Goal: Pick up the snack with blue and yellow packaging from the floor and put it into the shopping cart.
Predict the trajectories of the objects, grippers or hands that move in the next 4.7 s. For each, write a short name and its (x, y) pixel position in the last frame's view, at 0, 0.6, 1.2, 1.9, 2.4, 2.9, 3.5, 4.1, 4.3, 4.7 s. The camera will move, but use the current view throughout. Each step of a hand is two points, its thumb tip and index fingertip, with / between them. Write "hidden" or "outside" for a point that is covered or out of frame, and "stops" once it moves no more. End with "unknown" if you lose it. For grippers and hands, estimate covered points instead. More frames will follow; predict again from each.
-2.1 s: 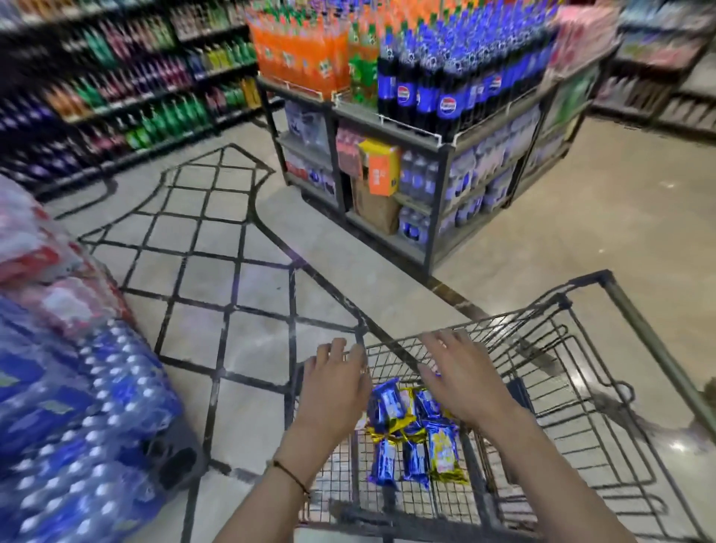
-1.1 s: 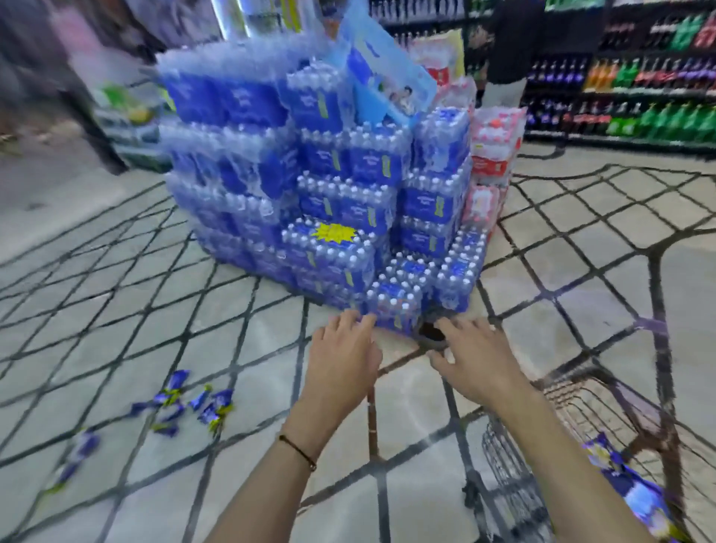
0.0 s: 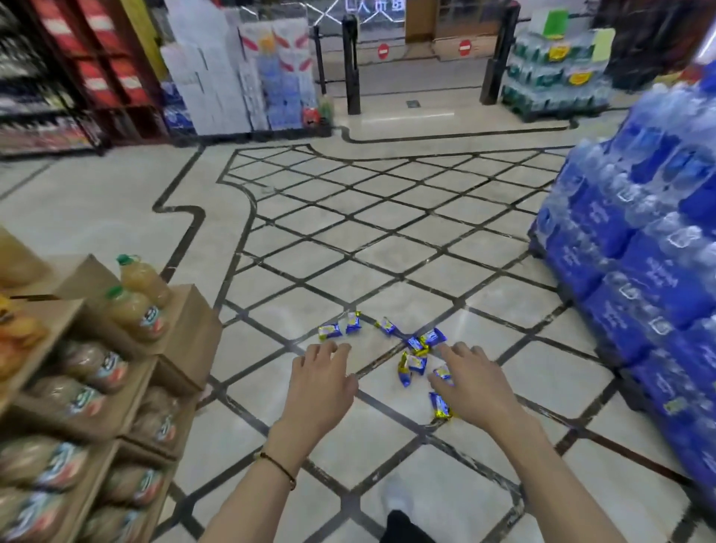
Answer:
blue and yellow snack packet: (330, 330) (330, 330) (330, 330) (330, 330) (330, 330) (330, 318) (319, 256) (321, 157) (323, 133) (349, 115)
blue and yellow snack packet: (352, 321) (352, 321) (352, 321) (352, 321) (352, 321) (351, 318) (345, 254) (359, 164) (360, 146) (382, 129)
left hand: (351, 377)/(348, 353) (296, 260)/(292, 255) (290, 230)/(289, 228) (322, 295)/(323, 290) (332, 331)/(334, 318) (331, 324)/(331, 311) (322, 259)/(317, 247) (325, 161)/(317, 145) (327, 138)/(318, 120) (352, 123)/(352, 100)
right hand: (430, 370)/(434, 348) (352, 259)/(356, 251) (342, 235)/(346, 232) (354, 291)/(355, 287) (346, 322)/(354, 311) (346, 319)/(351, 309) (340, 252)/(348, 242) (352, 162)/(364, 148) (353, 142)/(366, 130) (374, 120)/(397, 104)

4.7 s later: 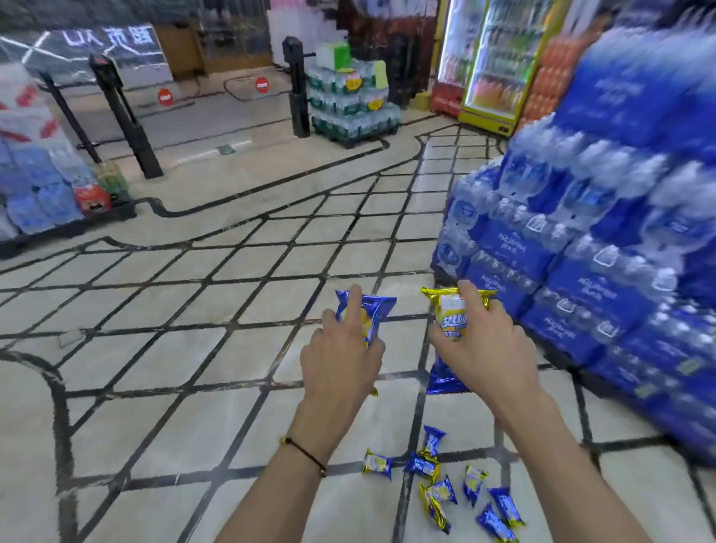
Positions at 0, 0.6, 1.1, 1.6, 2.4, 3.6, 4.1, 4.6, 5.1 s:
blue and yellow snack packet: (365, 319) outside hidden hidden hidden outside outside hidden hidden
blue and yellow snack packet: (452, 330) outside hidden hidden hidden outside outside outside outside
left hand: (373, 329)/(351, 283) outside unknown
right hand: (434, 321)/(463, 278) outside unknown

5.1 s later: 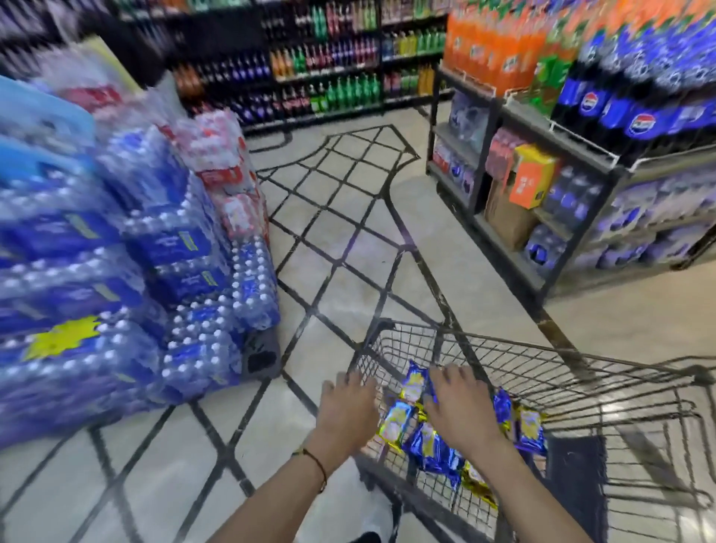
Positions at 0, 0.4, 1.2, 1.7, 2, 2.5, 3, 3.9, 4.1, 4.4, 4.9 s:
left hand: (369, 407)/(369, 384) (218, 526)/(211, 500) unknown
right hand: (428, 394)/(434, 373) (281, 488)/(287, 457) outside outside outside outside outside outside outside outside outside

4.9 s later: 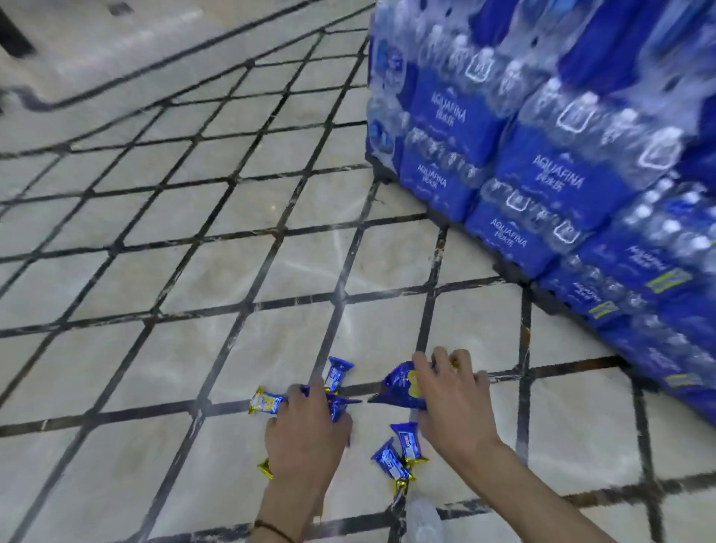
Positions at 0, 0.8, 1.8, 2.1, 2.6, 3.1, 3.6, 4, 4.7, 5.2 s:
blue and yellow snack packet: (409, 385) hidden hidden hidden hidden hidden outside outside outside outside

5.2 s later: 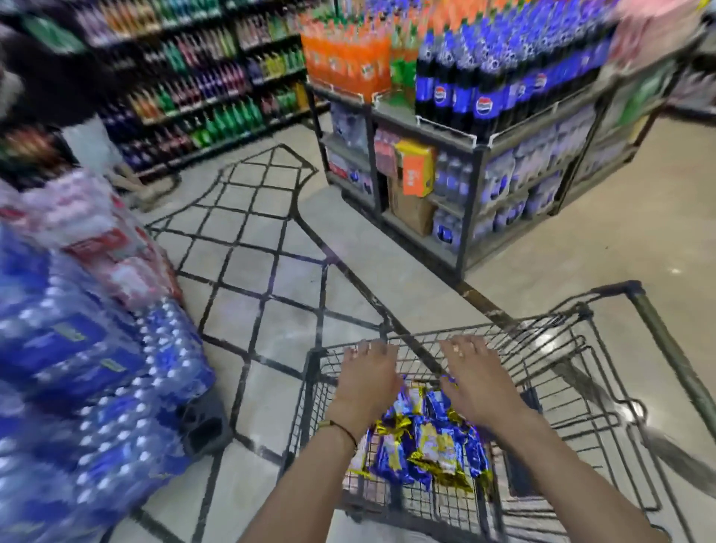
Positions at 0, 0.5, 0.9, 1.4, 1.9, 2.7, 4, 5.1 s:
left hand: (394, 376)/(388, 350) outside outside unknown
right hand: (445, 380)/(445, 345) (353, 502)/(332, 454) outside unknown

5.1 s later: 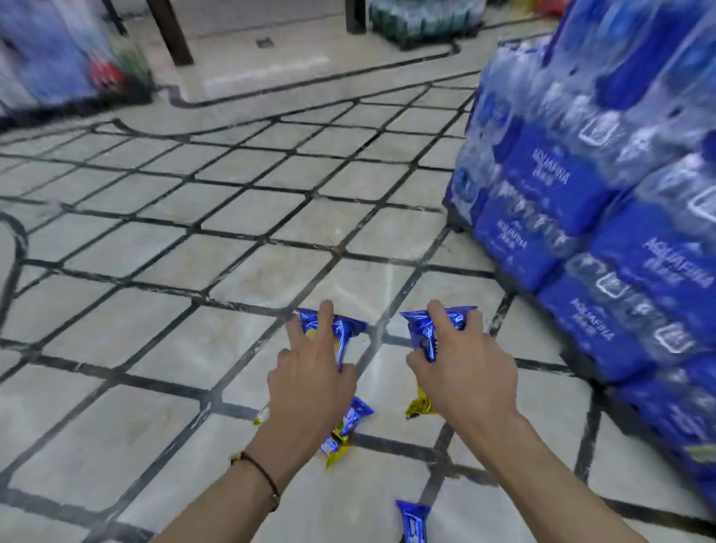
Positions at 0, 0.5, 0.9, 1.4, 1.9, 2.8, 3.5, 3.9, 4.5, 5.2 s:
blue and yellow snack packet: (327, 341) outside hidden hidden hidden hidden hidden hidden hidden hidden
left hand: (342, 364)/(327, 305) outside unknown

